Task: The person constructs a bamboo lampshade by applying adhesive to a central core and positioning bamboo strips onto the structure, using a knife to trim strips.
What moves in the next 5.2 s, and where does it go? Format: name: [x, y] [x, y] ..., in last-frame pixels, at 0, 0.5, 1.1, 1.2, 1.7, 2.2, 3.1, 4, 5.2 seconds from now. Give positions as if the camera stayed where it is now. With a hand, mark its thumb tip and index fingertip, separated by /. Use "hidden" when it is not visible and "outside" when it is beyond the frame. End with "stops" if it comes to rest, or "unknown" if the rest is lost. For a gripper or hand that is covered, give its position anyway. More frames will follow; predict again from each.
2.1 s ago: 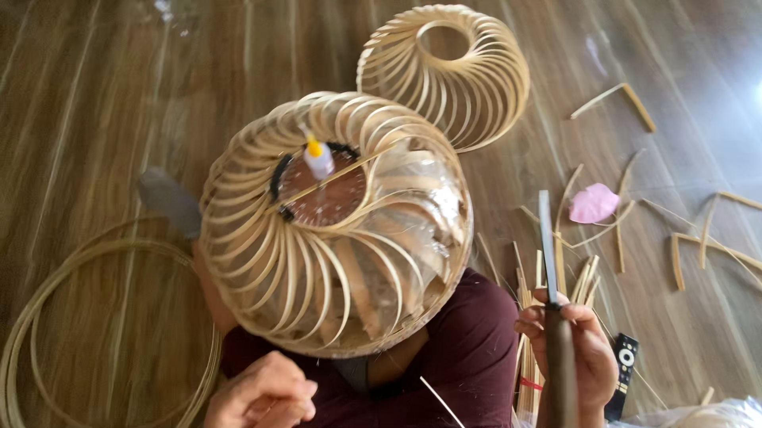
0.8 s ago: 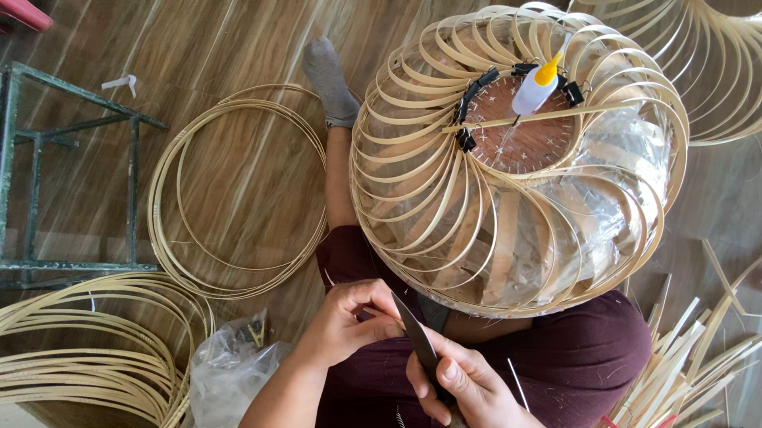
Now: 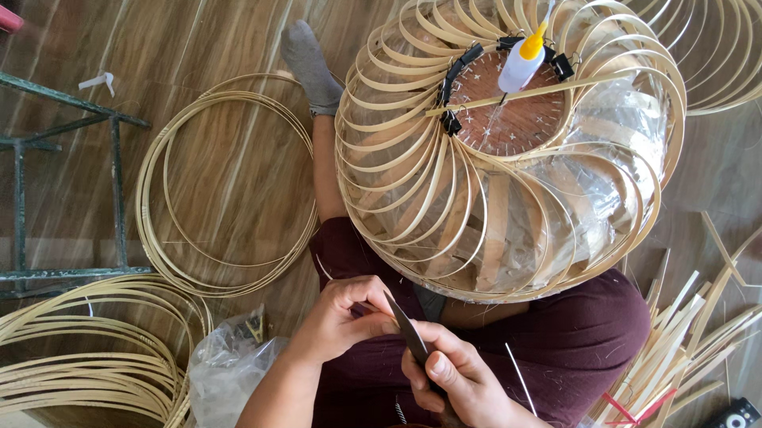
wooden-handled knife: [424, 359] [404, 354] [335, 351] [306, 368] [327, 340] [295, 376] [420, 328] [535, 342] [728, 396]
long pale bamboo strip: [374, 309] [361, 311] [314, 318] [290, 337] [285, 312] [249, 349] [224, 321] [184, 309] [282, 262]
thin bamboo sliver: hidden hidden hidden hidden hidden hidden [378, 303] [444, 296] [728, 298]
left hand: [399, 330]/[391, 318] [387, 335]/[374, 323] [285, 311]/[305, 316] [255, 330]/[279, 331] [169, 333]/[196, 302] [205, 363]/[204, 329] [199, 321]/[220, 302] [288, 284]/[299, 277] [333, 270]/[334, 260]
right hand: [436, 358]/[398, 328] [421, 350]/[390, 335] [375, 328]/[325, 326] [359, 342]/[300, 339] [372, 306]/[344, 309] [348, 347]/[309, 340] [474, 318]/[454, 337] [576, 342]/[549, 341] [698, 395]/[734, 397]

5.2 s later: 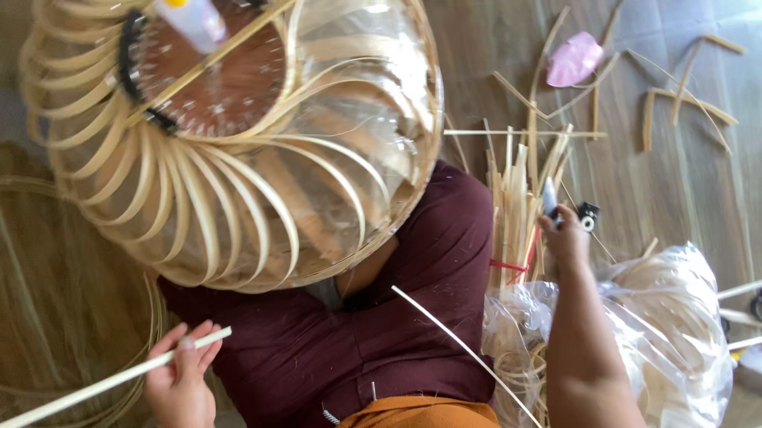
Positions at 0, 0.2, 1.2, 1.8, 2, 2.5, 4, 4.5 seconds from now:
long pale bamboo strip: [113, 380] [110, 380] [78, 376] [72, 368] [71, 370] [340, 224] [422, 166] [414, 173]
left hand: [186, 340]/[183, 328] [192, 343]/[188, 331] [233, 315]/[228, 302] [244, 311]/[240, 298] [247, 310]/[243, 297] [344, 290]/[346, 278] [280, 219]/[253, 169] [276, 220]/[252, 170]
right hand: [541, 215]/[561, 201] [533, 215]/[554, 202] [505, 184]/[512, 180] [514, 159]/[526, 145] [519, 147]/[531, 135] [437, 204]/[425, 190] [332, 194]/[288, 162] [333, 193]/[291, 163]

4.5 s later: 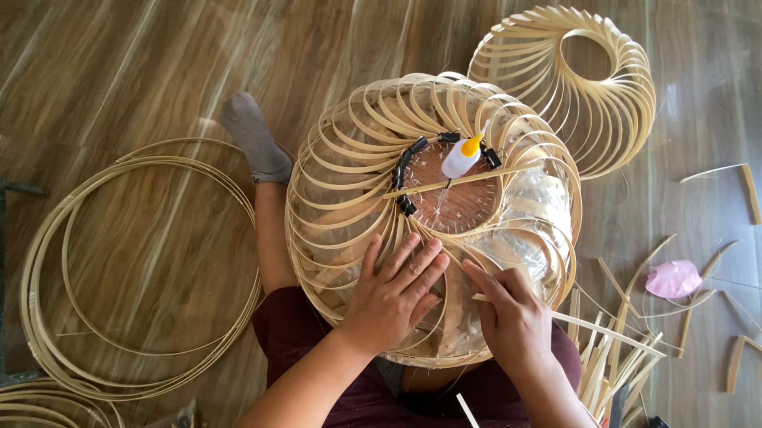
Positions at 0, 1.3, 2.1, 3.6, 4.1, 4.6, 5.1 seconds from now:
glue bottle with yellow cap: [462, 157] [462, 157] [462, 157] [462, 157] [462, 157] [500, 178] [514, 255]
long pale bamboo strip: [566, 319] [555, 335] [559, 348] [550, 340] [582, 373] [595, 389] [541, 356]
left hand: [438, 298]/[446, 257] [441, 293]/[442, 256] [442, 293]/[444, 256] [449, 294]/[442, 242] [452, 298]/[448, 247] [453, 296]/[448, 246] [455, 294]/[450, 240]
right hand: [483, 299]/[470, 265] [458, 260]/[458, 247] [482, 273]/[469, 253] [467, 257]/[468, 233] [442, 187]/[493, 139] [481, 189]/[504, 169] [499, 269]/[521, 240]

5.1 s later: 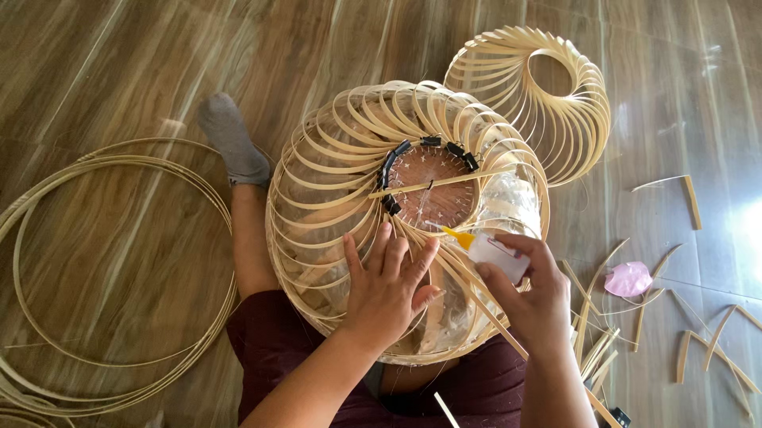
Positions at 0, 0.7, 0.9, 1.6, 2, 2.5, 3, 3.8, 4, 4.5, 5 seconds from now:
glue bottle with yellow cap: [494, 253] [459, 243] [459, 241] [467, 246] [456, 240] [477, 213] [438, 153] [426, 157] stops
long pale bamboo strip: [519, 347] [563, 367] [563, 367] [561, 364] [555, 358] [495, 315] [580, 385] [504, 307] [502, 303] [508, 308] [490, 304]
black binder clip: [470, 162] [470, 162] [470, 162] [470, 162] [470, 162] [470, 162] [470, 162] [470, 162] [473, 161] [434, 202] [408, 222]
right hand: [481, 266]/[501, 239] [443, 245]/[466, 224] [443, 244]/[464, 225] [451, 247]/[472, 229] [441, 241]/[463, 220] [472, 222]/[486, 204] [417, 165]/[450, 137] [469, 169]/[490, 152] [462, 167]/[481, 163] [448, 202]/[448, 193] [413, 218]/[417, 212]

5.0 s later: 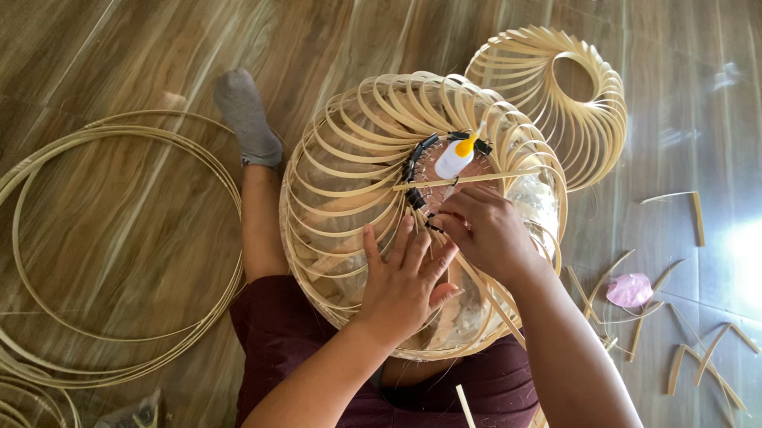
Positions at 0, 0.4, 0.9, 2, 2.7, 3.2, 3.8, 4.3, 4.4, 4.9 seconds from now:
wooden-handled knife: hidden hidden hidden outside outside outside [312, 419] [326, 382] [328, 382] [326, 349]
long pale bamboo strip: [510, 311] [513, 314] [532, 330] [539, 283] stops
black binder clip: [433, 222] [431, 217] [444, 207] stops
narrow bamboo rib strip: [500, 315] [500, 315] [500, 315] [500, 315] [500, 315] [500, 315] [500, 315] [491, 329] [487, 326] [490, 283]
left hand: [457, 290]/[453, 242] [456, 289]/[453, 240] [454, 287]/[453, 238] [376, 321]/[364, 287] [352, 342]/[348, 313] outside/[425, 408] outside/[293, 424] [339, 404]/[331, 394] [343, 397]/[337, 390] [346, 356]/[345, 345]
right hand: [441, 218]/[446, 213] [440, 223]/[446, 208] [412, 406]/[406, 384] outside outside outside [553, 365]/[562, 347] outside outside [412, 381]/[404, 363]

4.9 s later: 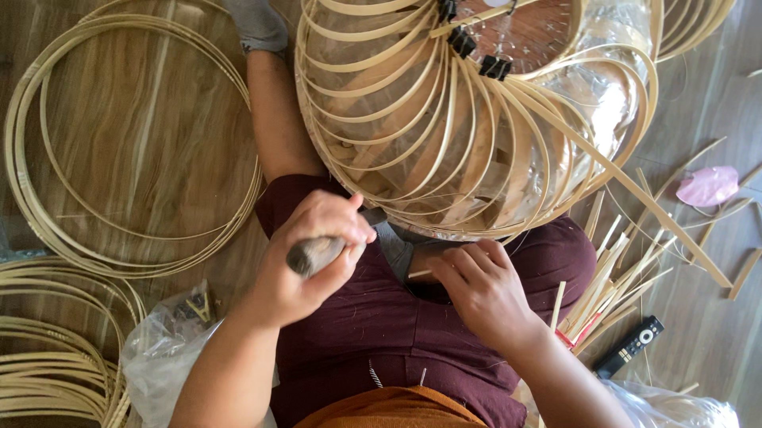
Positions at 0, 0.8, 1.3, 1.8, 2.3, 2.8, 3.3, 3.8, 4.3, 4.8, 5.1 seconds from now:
wooden-handled knife: [333, 241] [310, 230] [302, 233] [325, 194] [334, 179] [333, 180] [351, 233] [381, 281] [398, 264] [389, 249] [384, 252]
long pale bamboo strip: [619, 175] [619, 175] [619, 175] [619, 175] [619, 175] [619, 175] [619, 175] [566, 180] [568, 185] [548, 177] [545, 179]
narrow bamboo rib strip: [547, 172] [532, 143] [532, 138] [529, 135] [532, 137] [506, 143] [520, 160] stops
left hand: [359, 250]/[354, 238] [342, 244]/[328, 237] [339, 238]/[320, 234] [358, 205]/[342, 197] [366, 182]/[344, 168] [368, 185]/[348, 173] [400, 248]/[393, 231] [413, 307]/[405, 286] [418, 283]/[407, 265] [413, 262]/[400, 245] [411, 264]/[398, 246]
right hand: [441, 279]/[433, 261] [417, 237]/[425, 237] [416, 235]/[424, 233] [412, 235]/[421, 233] [416, 229]/[408, 217] [410, 221]/[406, 213] [510, 232]/[522, 226] [542, 276]/[559, 246] [467, 270]/[473, 261] [466, 248]/[458, 232] [462, 246]/[455, 235]

